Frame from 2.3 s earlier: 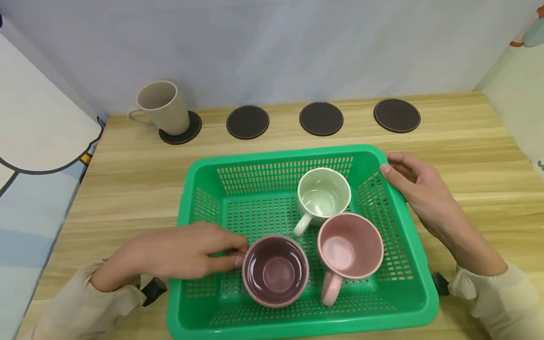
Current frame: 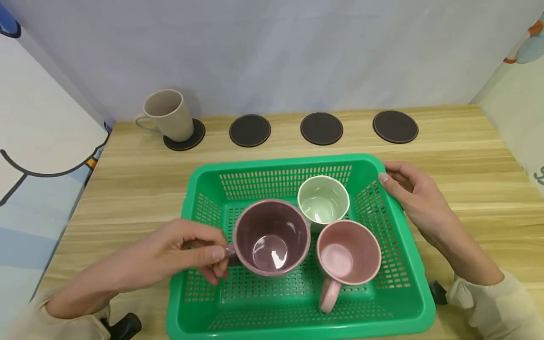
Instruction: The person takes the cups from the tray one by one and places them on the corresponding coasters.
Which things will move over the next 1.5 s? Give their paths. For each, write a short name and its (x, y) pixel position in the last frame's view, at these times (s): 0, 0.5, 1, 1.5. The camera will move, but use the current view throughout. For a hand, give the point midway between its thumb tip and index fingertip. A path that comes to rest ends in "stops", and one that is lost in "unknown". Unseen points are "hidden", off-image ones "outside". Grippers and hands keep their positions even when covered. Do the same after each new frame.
dark purple mug: (271, 238) (249, 180) (235, 126) (236, 111)
left hand: (223, 257) (205, 206) (196, 149) (204, 126)

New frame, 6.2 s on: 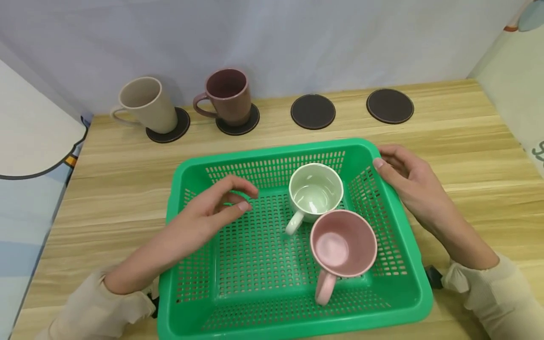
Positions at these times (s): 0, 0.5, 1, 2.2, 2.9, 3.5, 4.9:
pale green mug: (315, 192) (315, 192) (315, 192) (290, 214) (286, 221) (275, 193) (276, 85)
left hand: (253, 197) (276, 225) (284, 230) (265, 243) (254, 240) (241, 218) (233, 102)

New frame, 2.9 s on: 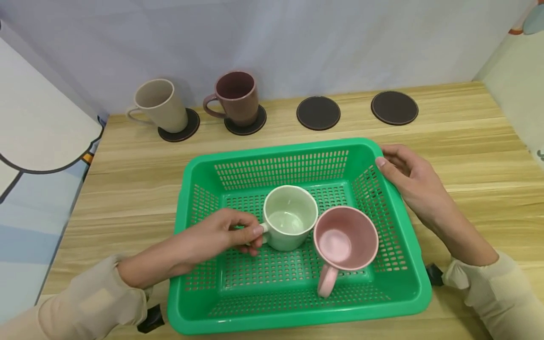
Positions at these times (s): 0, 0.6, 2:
pale green mug: (290, 216) (280, 189) (283, 87)
left hand: (260, 234) (247, 212) (241, 102)

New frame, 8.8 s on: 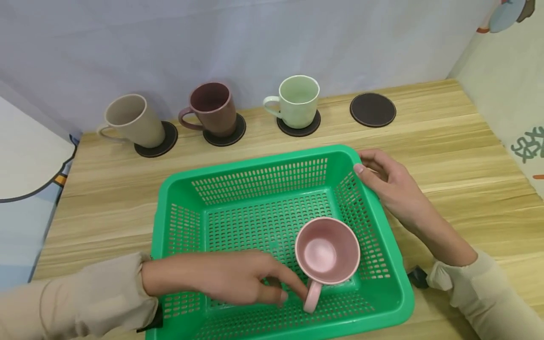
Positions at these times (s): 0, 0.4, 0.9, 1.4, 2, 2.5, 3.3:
pink mug: (327, 251) (327, 251) (323, 253) (325, 249) (333, 235) (339, 196) (345, 113)
left hand: (293, 293) (302, 292) (297, 290) (295, 279) (291, 266) (293, 236) (294, 148)
right hand: (345, 163) (346, 164) (346, 164) (345, 168) (351, 171) (353, 173) (354, 175)

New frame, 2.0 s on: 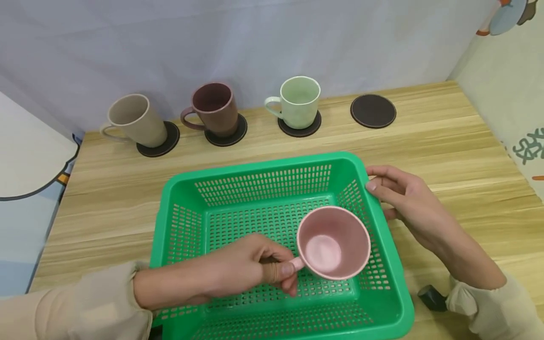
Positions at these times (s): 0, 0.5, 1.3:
pink mug: (333, 244) (341, 206) (350, 121)
left hand: (290, 273) (293, 243) (297, 155)

